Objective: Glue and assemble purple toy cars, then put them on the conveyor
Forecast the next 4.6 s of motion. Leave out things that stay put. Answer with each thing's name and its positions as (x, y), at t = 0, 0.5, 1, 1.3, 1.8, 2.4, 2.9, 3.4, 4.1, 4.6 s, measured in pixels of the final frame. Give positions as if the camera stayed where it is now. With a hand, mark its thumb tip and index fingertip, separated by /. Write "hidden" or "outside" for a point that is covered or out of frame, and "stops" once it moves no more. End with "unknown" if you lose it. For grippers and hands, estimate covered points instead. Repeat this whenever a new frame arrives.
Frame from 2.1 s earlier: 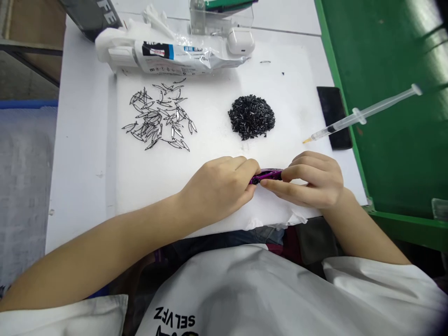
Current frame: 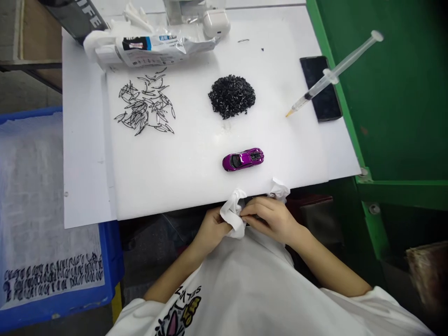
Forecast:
white wiping tissue: (234, 213) (233, 213) (237, 196) (237, 196) (237, 196) (237, 196) (237, 196) (237, 196) (237, 196) hidden
thin black window trim piece: hidden hidden hidden (258, 149) (244, 156) (247, 157) (249, 158) (249, 158) hidden hidden
left hand: (245, 222)/(238, 224) (240, 225)/(235, 222) (214, 221)/(222, 212) (231, 168)/(238, 156) (240, 161)/(244, 152) (234, 166)/(238, 161) (233, 166)/(239, 161) (233, 166)/(238, 162) (235, 167)/(246, 159) (238, 175)/(247, 157)

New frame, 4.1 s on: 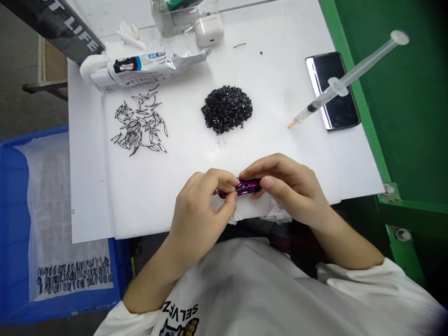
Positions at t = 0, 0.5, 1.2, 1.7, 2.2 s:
left hand: (226, 192)/(236, 186) (232, 197)/(241, 179) (229, 200)/(233, 176) stops
right hand: (259, 181)/(248, 174) (265, 180)/(252, 176) (253, 195)/(242, 174) (252, 194)/(242, 174) (256, 196)/(243, 173)

